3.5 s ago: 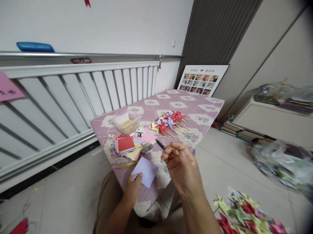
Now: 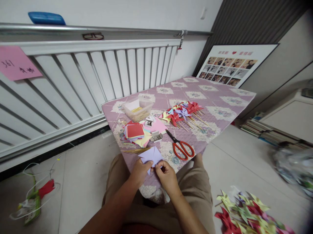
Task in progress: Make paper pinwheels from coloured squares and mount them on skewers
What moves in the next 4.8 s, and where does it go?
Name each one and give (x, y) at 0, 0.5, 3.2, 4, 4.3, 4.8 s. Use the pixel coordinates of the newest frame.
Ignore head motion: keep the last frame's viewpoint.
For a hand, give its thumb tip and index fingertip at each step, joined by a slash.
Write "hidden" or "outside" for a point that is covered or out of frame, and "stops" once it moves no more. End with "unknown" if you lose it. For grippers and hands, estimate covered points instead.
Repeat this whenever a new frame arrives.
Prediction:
right hand: (156, 165)/(157, 169) (155, 165)/(157, 169) (155, 156)/(154, 154) (157, 169)/(157, 162) (157, 168)/(156, 163) (157, 168)/(155, 168)

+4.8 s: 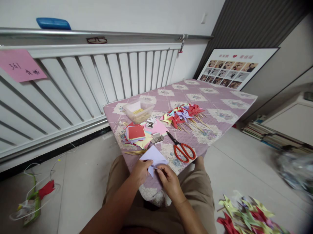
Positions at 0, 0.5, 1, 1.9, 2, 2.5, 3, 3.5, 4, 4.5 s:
lavender paper square: (154, 159) (152, 159) (152, 159) (153, 160) (154, 161) (157, 170) (157, 172) stops
left hand: (155, 161)/(154, 157) (156, 161)/(155, 158) (156, 161)/(155, 158) (155, 163)/(155, 159) (155, 164)/(155, 158) (156, 171)/(157, 167) (156, 173)/(159, 168) (156, 174)/(159, 171) stops
right hand: (158, 169)/(156, 170) (157, 163)/(158, 169) (157, 163)/(159, 169) (165, 163)/(164, 165) (171, 162)/(169, 163) (169, 167)/(168, 167) (169, 177)/(163, 175) (163, 172)/(165, 177) (160, 172)/(163, 175) (159, 172)/(163, 174)

